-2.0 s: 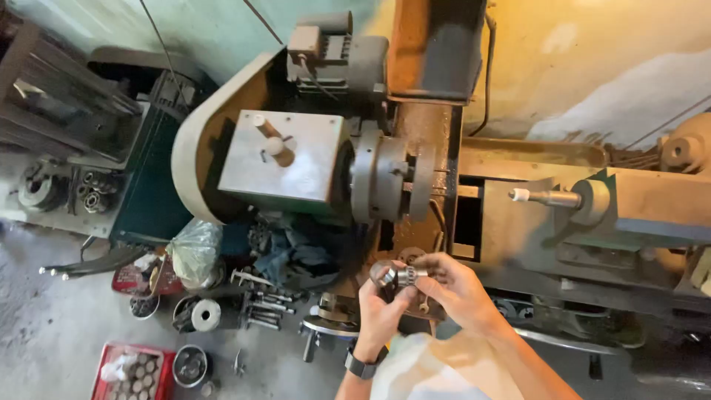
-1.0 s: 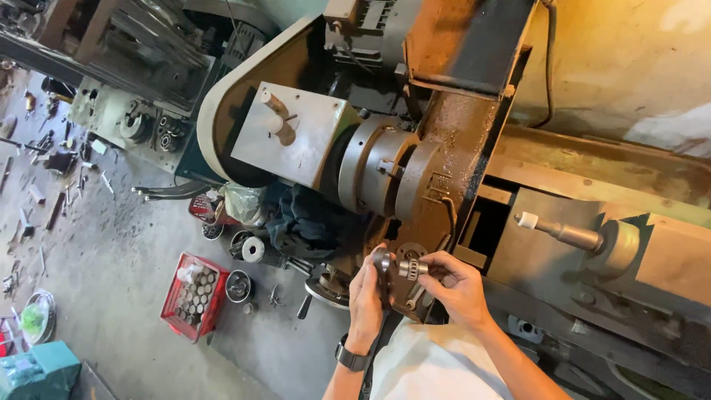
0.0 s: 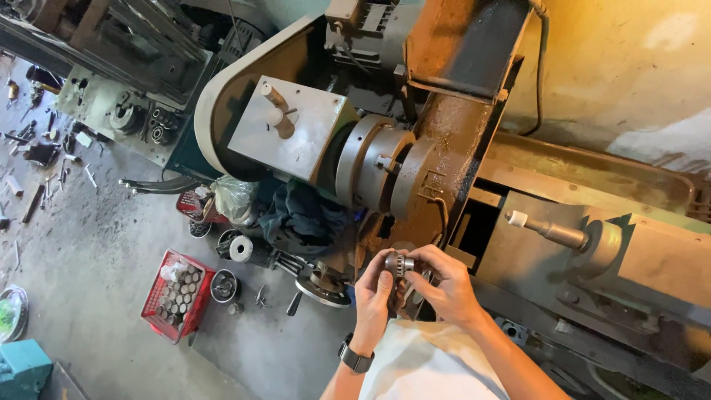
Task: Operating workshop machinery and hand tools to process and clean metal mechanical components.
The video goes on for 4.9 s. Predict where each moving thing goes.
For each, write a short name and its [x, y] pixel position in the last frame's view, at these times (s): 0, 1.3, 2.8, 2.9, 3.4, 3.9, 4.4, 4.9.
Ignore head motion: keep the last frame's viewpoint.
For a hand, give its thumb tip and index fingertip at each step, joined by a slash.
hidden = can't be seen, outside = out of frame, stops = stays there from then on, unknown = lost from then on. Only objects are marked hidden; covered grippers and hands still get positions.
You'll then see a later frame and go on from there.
dark steel connecting rod: [393, 287] [368, 292] [388, 294] [389, 294] [390, 297] [386, 299] [396, 296] [404, 302]
steel crank pin with roller bearing: [401, 263] [420, 268] [399, 272] [399, 273] [400, 275] [393, 282] [406, 274] [414, 283]
left hand: [390, 273]/[393, 252] [369, 278]/[370, 307] [386, 283]/[391, 261] [388, 284]/[391, 261] [390, 287]/[393, 263] [386, 293]/[385, 271] [391, 285]/[393, 262] [391, 286]/[400, 320]
right hand: [411, 278]/[407, 261] [423, 281]/[420, 260] [408, 287]/[405, 270] [408, 286]/[404, 270] [410, 289]/[406, 271] [397, 294]/[395, 275] [405, 296]/[400, 264] [415, 301]/[407, 276]

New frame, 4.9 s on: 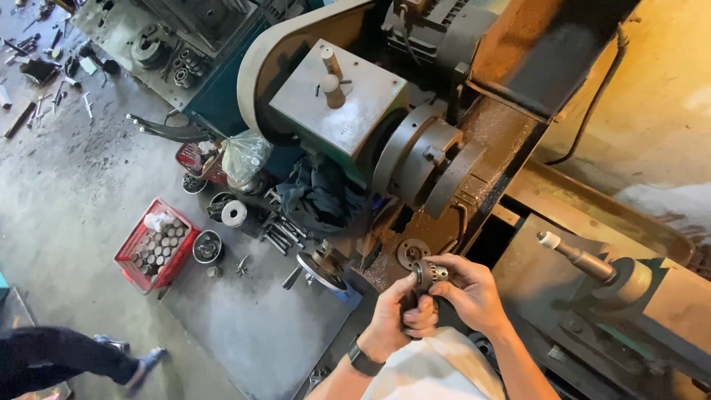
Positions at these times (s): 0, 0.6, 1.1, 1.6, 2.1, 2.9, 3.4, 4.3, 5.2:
dark steel connecting rod: [421, 289] [429, 292] [393, 273] [400, 276] [395, 274] [395, 283] [406, 287] [411, 289] [423, 297]
steel crank pin with roller bearing: [434, 272] [454, 267] [480, 237] [429, 272] [424, 271] [423, 266] [423, 265] [423, 269] [438, 265]
left hand: [410, 271]/[415, 305] [424, 270]/[437, 299] [381, 251]/[406, 274] [421, 282]/[420, 276] [419, 282]/[415, 262] [378, 258]/[393, 251] [397, 262]/[406, 246] [419, 282]/[417, 254] [413, 265]/[428, 299]
right hand: [432, 290]/[429, 263] [456, 284]/[451, 256] [479, 251]/[481, 224] [429, 291]/[428, 264] [431, 290]/[429, 268] [433, 284]/[431, 262] [433, 282]/[432, 262] [432, 283]/[429, 268] [446, 280]/[438, 257]

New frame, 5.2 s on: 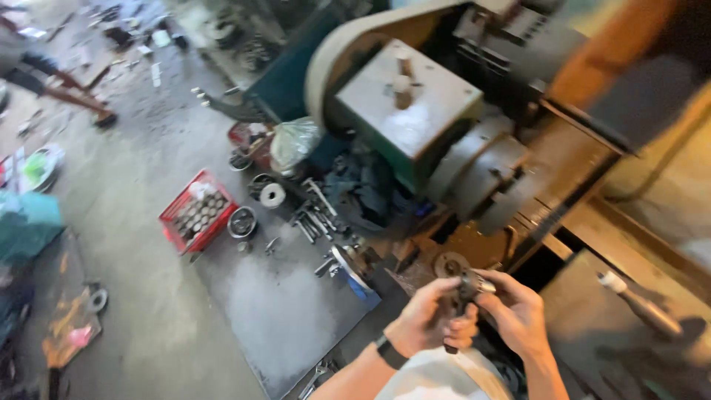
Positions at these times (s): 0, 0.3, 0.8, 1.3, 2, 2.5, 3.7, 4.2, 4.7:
dark steel connecting rod: [460, 309] [428, 276] [439, 271] [420, 265] [439, 285] [439, 284] [461, 285] [466, 282] [468, 264]
steel crank pin with roller bearing: [478, 284] [500, 268] [473, 272] [463, 275] [458, 269] [451, 267] [477, 279] [477, 273] [492, 254]
left hand: [456, 276]/[466, 311] [419, 254]/[441, 268] [460, 279]/[460, 268] [414, 255]/[431, 242] [441, 275]/[450, 256] [442, 278]/[451, 261] [467, 294]/[467, 270] [468, 289]/[466, 272] [476, 271]/[475, 263]
right hand: [482, 301]/[479, 276] [503, 283]/[506, 260] [481, 295]/[483, 268] [469, 293]/[473, 271] [462, 287]/[465, 267] [457, 285]/[460, 265] [513, 255]/[481, 271] [515, 253]/[486, 271] [508, 230]/[496, 238]

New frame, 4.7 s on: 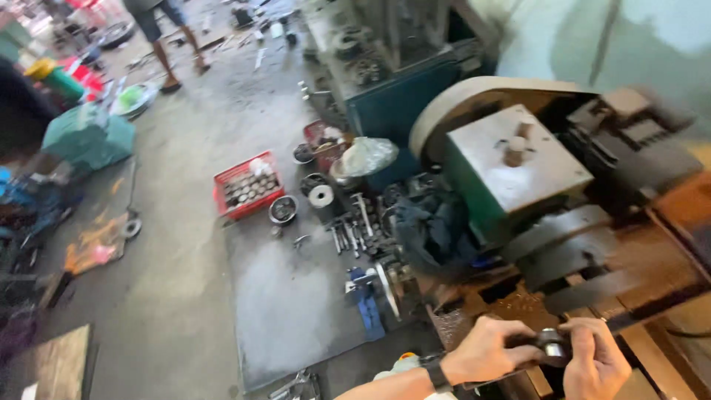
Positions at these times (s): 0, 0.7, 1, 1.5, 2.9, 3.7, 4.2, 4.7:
dark steel connecting rod: [529, 343] [535, 339] [533, 340] [529, 345] [512, 359] [505, 364] [488, 333] [500, 339]
steel crank pin with roller bearing: [552, 346] [557, 323] [552, 326] [542, 338] [525, 371] [541, 367] [507, 323] [516, 329]
left hand: [535, 354]/[536, 346] [531, 347]/[530, 332] [528, 346]/[528, 330] [530, 352]/[529, 336] [504, 362]/[515, 350] [475, 359]/[488, 361] [496, 342]/[500, 337] [497, 351]/[514, 326]
right hand: [580, 331]/[563, 332] [561, 316]/[565, 322] [544, 342]/[565, 318] [566, 326]/[549, 334] [505, 388]/[519, 349] [529, 386]/[535, 344] [558, 368]/[540, 343] [534, 347]/[522, 337]

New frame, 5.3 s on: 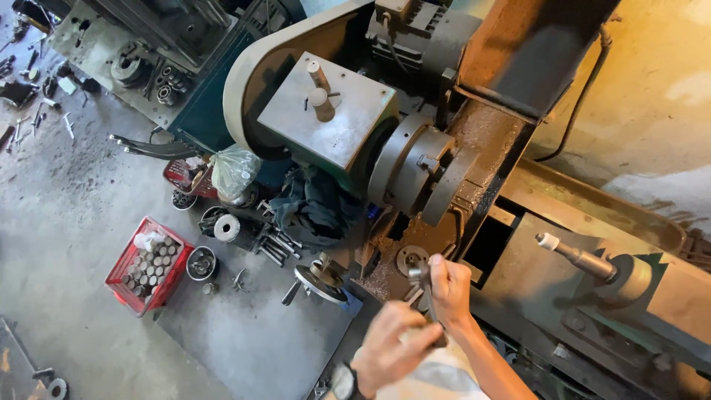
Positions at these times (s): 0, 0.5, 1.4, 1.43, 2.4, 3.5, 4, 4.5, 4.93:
dark steel connecting rod: [429, 298] [440, 310] [449, 309] [451, 308] [436, 295] [425, 277] [424, 296] [427, 291] [423, 272]
steel crank pin with roller bearing: [420, 273] [429, 276] [440, 273] [441, 272] [427, 285] [420, 291] [417, 294] [420, 291] [421, 296]
left hand: [438, 337]/[439, 326] [421, 351]/[421, 303] [403, 298]/[406, 252] [405, 300]/[405, 255] [373, 341]/[394, 264] [379, 298]/[396, 252] [395, 294]/[389, 254] [375, 293]/[388, 242] [400, 283]/[400, 244]
right hand: [436, 258]/[434, 285] [448, 264]/[439, 281] [460, 262]/[446, 277] [460, 262]/[448, 278] [445, 270]/[443, 293] [435, 276]/[436, 299] [433, 275]/[436, 296] [437, 273]/[439, 294] [439, 277]/[434, 293]

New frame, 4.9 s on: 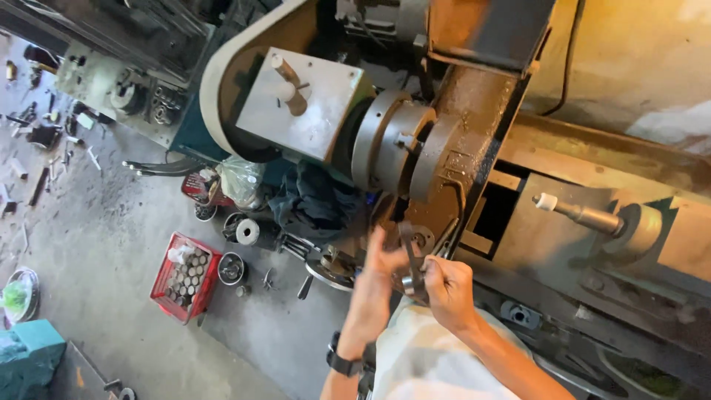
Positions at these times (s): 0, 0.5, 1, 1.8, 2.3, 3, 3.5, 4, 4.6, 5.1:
dark steel connecting rod: [412, 260] [431, 301] [423, 271] hidden hidden [464, 280] [431, 298] [430, 285] [422, 280] [431, 291]
steel crank pin with roller bearing: [413, 284] [423, 269] [421, 288] hidden hidden [463, 273] [423, 284] [423, 279] [415, 285] [423, 275]
left hand: [387, 276]/[383, 236] [403, 316]/[401, 266] [376, 289]/[385, 245] [574, 232]/[559, 223] unknown
right hand: [427, 263]/[426, 279] [440, 260]/[439, 280] [439, 269]/[440, 289] unknown

